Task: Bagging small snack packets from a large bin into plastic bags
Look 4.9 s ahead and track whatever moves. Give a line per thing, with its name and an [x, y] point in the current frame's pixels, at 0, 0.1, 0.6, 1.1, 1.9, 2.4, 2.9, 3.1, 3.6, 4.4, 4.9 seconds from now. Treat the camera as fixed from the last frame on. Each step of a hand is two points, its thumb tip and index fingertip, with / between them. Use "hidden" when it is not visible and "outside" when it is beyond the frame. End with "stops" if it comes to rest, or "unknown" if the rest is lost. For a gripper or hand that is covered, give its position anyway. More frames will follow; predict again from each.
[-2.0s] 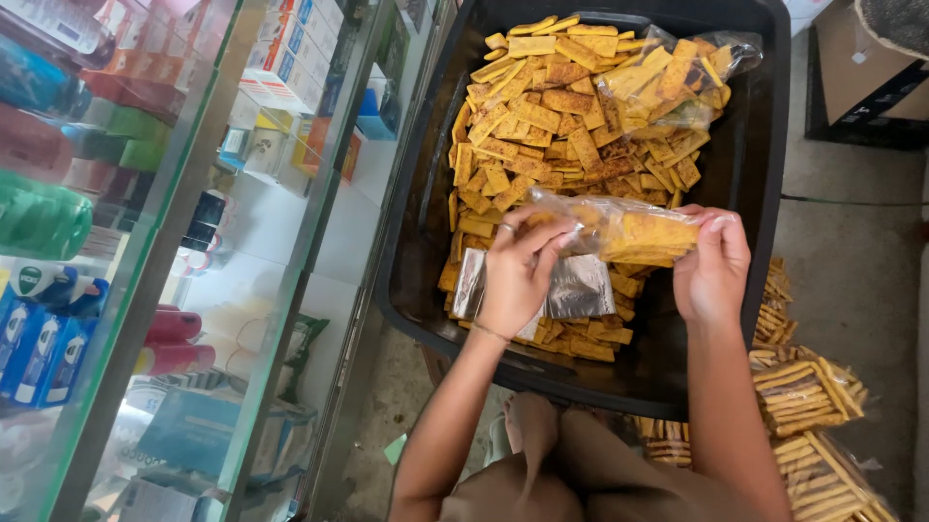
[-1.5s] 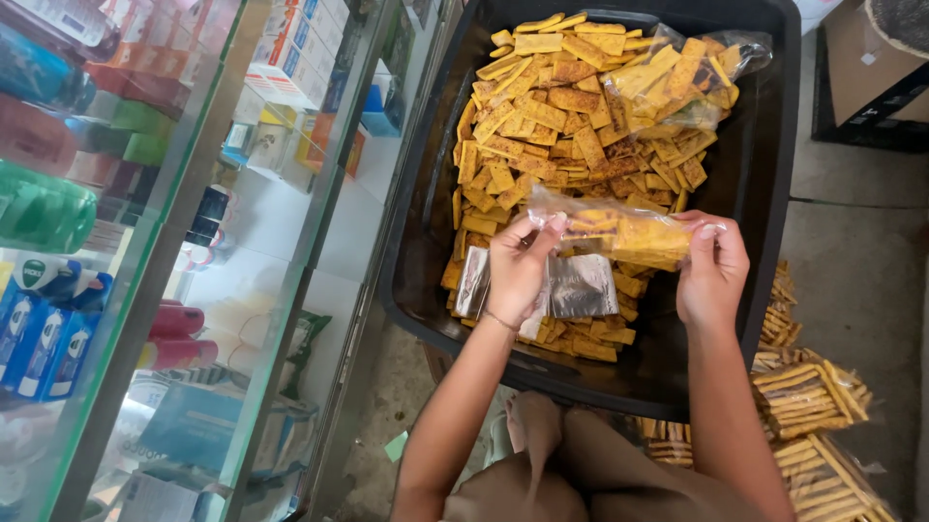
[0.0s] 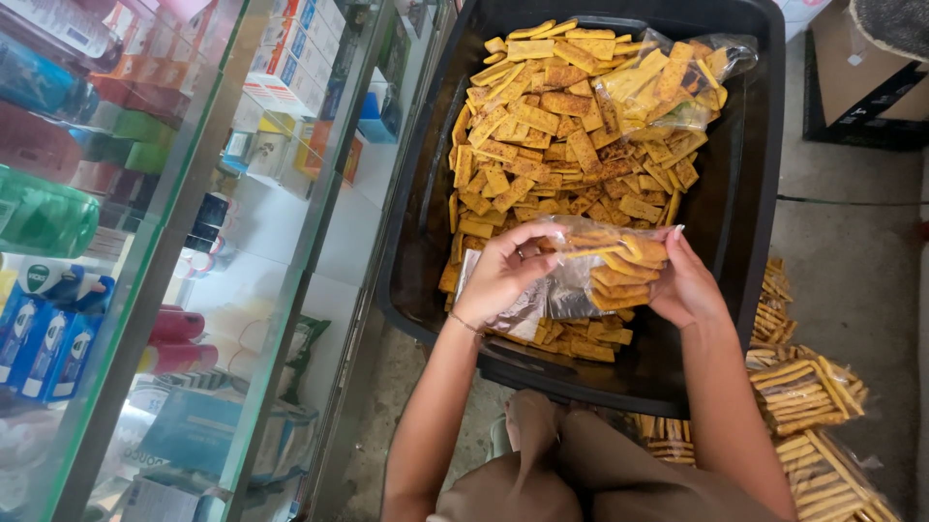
clear plastic bag of crackers: [610, 264] [608, 265] [605, 276] [607, 282] [610, 279] [621, 267] [621, 249] [601, 243] [597, 237] [620, 228] [612, 224]
yellow cracker: hidden hidden [568, 253] [585, 262] [583, 259] [609, 245] [608, 233] [583, 215] [578, 218] hidden hidden
left hand: [559, 262]/[565, 229] [553, 261]/[566, 229] [546, 260]/[557, 248] [555, 275]/[582, 253] [565, 275]/[584, 249] [591, 258]/[611, 224] [597, 247]/[611, 218] [582, 231]/[587, 204] [570, 233]/[575, 217] [600, 222]/[609, 216] [604, 229]/[594, 226]
right hand: [675, 230]/[655, 240] [670, 231]/[649, 244] [658, 236]/[643, 243] [650, 241]/[633, 250] [656, 243]/[634, 249] [647, 236]/[620, 247] [586, 246]/[640, 187] [628, 225]/[631, 235] [610, 215]/[609, 218] [645, 238]/[621, 218] [635, 230]/[615, 224]

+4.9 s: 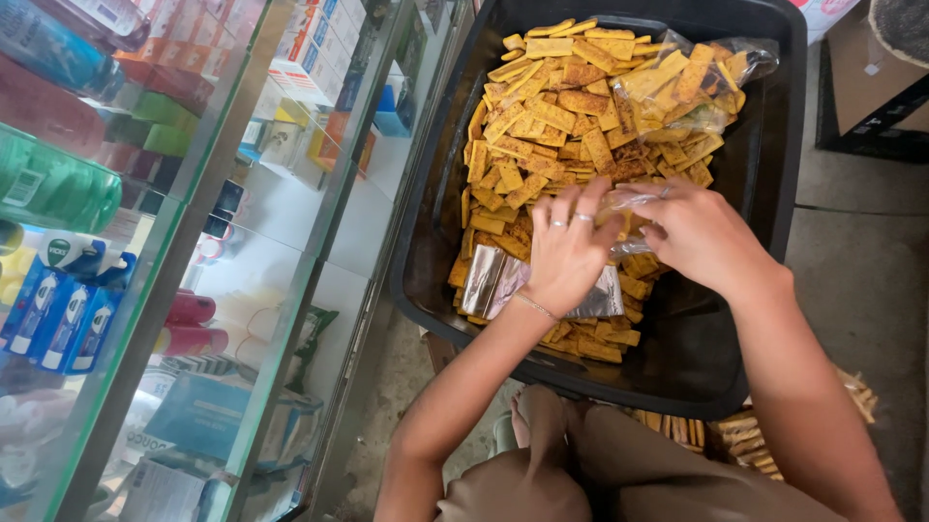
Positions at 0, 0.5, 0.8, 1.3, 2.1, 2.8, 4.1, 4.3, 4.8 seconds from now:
clear plastic bag of crackers: [631, 220] [610, 225] [625, 230] [631, 232] [621, 232] [631, 224] [620, 238] [636, 230] [638, 253]
left hand: [623, 226]/[613, 222] [588, 224]/[601, 218] [594, 222]/[614, 211] [590, 228]/[609, 209] [592, 218]/[618, 201] [606, 236]/[626, 204] [574, 135]/[576, 83] [640, 296]/[644, 204] [646, 268]/[650, 240]
right hand: [654, 228]/[634, 221] [711, 253]/[673, 225] [685, 193]/[639, 175] [663, 207]/[657, 191] [673, 193]/[643, 179] [673, 198]/[617, 187] [644, 216]/[639, 205] [671, 199]/[665, 207] [679, 236]/[677, 234]

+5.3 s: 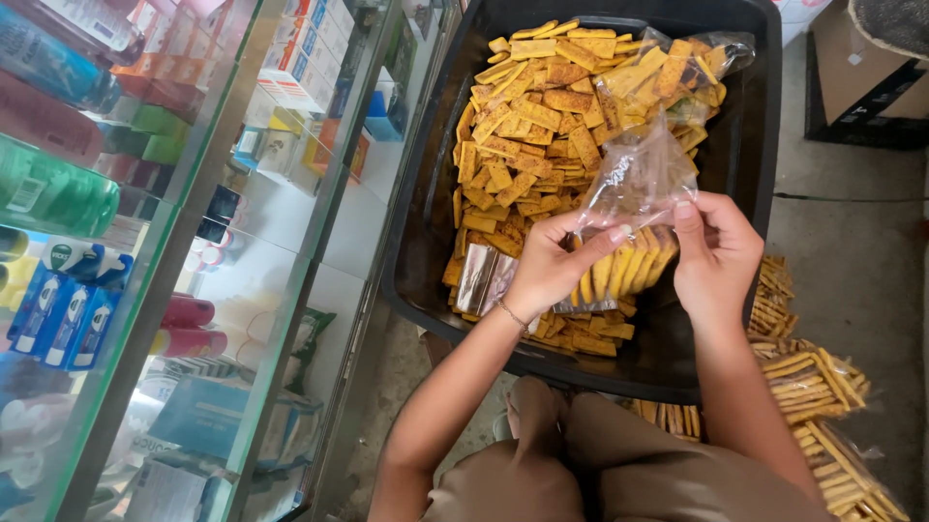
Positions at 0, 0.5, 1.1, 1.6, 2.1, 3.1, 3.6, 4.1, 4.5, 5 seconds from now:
clear plastic bag of crackers: [631, 225] [615, 231] [602, 237] [578, 218] [584, 221] [596, 229] [597, 229] [660, 225] [655, 225] [678, 249]
left hand: [622, 239]/[620, 226] [625, 244]/[629, 230] [602, 211]/[611, 195] [555, 179]/[565, 176] [558, 185]/[579, 187] [589, 208]/[591, 206] [583, 220]/[578, 186] [485, 184]/[491, 168] [519, 214]/[519, 210] [513, 212]/[518, 184]
right hand: [684, 204]/[673, 205] [651, 214]/[663, 203] [669, 191]/[662, 172] [610, 252]/[621, 208] [615, 245]/[628, 211] [656, 226]/[670, 202] [680, 215]/[679, 211] [732, 221]/[720, 223] [689, 235]/[674, 214] [671, 234]/[646, 215]

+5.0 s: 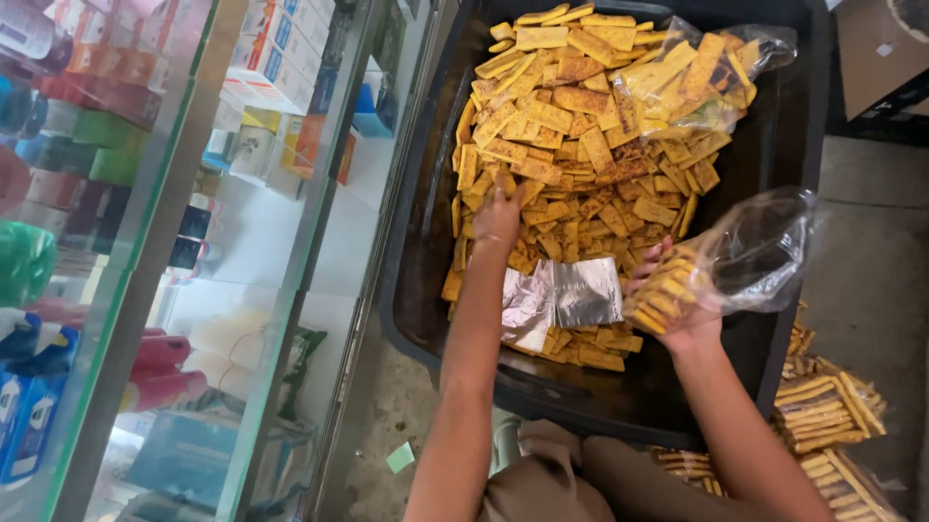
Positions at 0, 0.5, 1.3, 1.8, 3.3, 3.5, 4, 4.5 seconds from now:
clear plastic bag of crackers: [704, 273] [708, 268] [631, 313] [627, 297] [630, 281] [628, 279] [640, 286] [637, 281]
yellow cracker: hidden hidden hidden [517, 180] [639, 282] [638, 278] [652, 284] [661, 286]
left hand: [517, 219]/[523, 189] [490, 205]/[462, 184] [506, 229]/[518, 218] [507, 212]/[493, 174] [619, 290]/[617, 263] [607, 284]/[610, 259] [622, 313]/[605, 294] [647, 313]/[643, 291]
right hand: [697, 256]/[669, 233] [698, 259]/[667, 234] [688, 262]/[670, 242] [710, 260]/[695, 239] [725, 258]/[713, 238] [726, 258]/[712, 238] [721, 257]/[707, 238] [708, 257]/[694, 238]

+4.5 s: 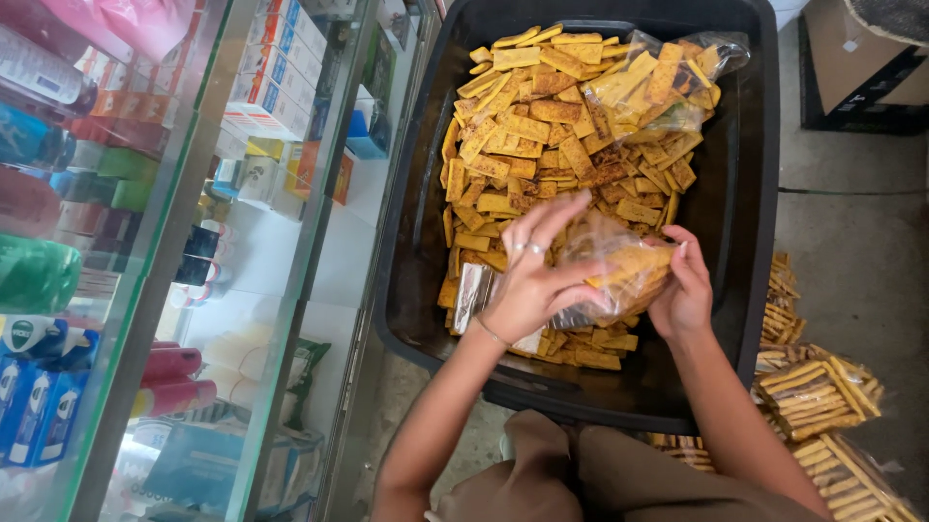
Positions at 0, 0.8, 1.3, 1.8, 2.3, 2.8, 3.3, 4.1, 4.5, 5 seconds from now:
clear plastic bag of crackers: [613, 270] [620, 270] [640, 271] [652, 268] [661, 274] [648, 266] [629, 297] [622, 314] [641, 341] [641, 345]
left hand: [613, 292]/[609, 273] [618, 230]/[633, 206] [650, 218]/[647, 199] [665, 220]/[667, 195] [677, 243]/[689, 212] [659, 262]/[694, 146] [608, 291]/[645, 277] [604, 321]/[632, 335] [598, 369]/[612, 389] [586, 348]/[615, 359]
right hand: [684, 245]/[670, 229] [643, 255]/[616, 250] [655, 260]/[631, 253] [669, 259]/[642, 256] [686, 264]/[650, 262] [680, 255]/[646, 266] [679, 270]/[639, 231] [671, 310]/[654, 246] [683, 349]/[685, 276] [691, 357]/[689, 290]

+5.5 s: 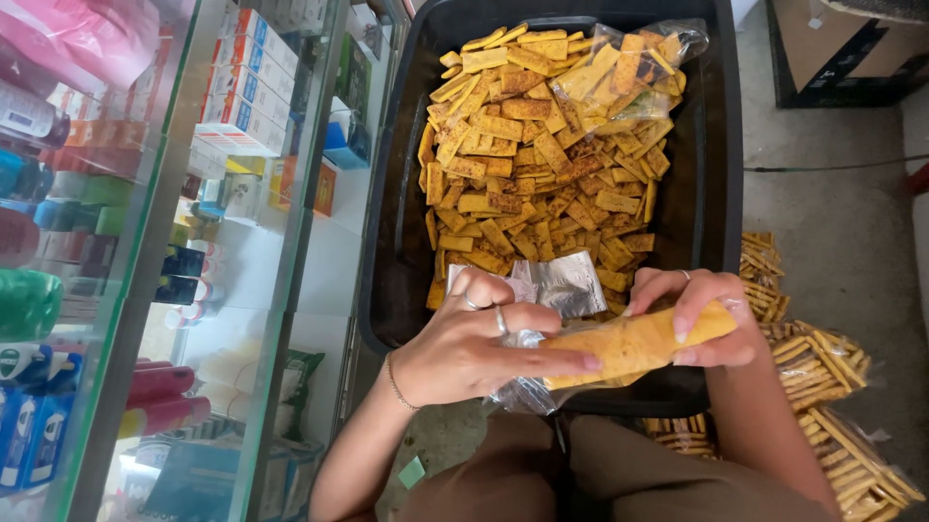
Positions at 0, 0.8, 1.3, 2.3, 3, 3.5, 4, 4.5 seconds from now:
clear plastic bag of crackers: [617, 352] [613, 326] [601, 310] [666, 254] [657, 273] [640, 275] [615, 260] [600, 298]
yellow cracker: hidden hidden hidden [471, 183] [488, 197] [488, 197] hidden hidden
yellow cracker: hidden hidden hidden hidden hidden hidden [482, 214] [568, 291]
left hand: [553, 359]/[589, 369] [545, 324]/[565, 309] [536, 301]/[516, 306] [443, 190]/[438, 186] [455, 244]/[455, 237] [464, 243]/[470, 240] [470, 237]/[444, 195] [539, 288]/[557, 285]
right hand: [681, 363]/[682, 336] [676, 320]/[667, 286] [660, 279]/[633, 258] [658, 251]/[626, 249] [747, 287]/[710, 274] [804, 327]/[762, 303] [668, 246]/[641, 222] [662, 276]/[639, 244]

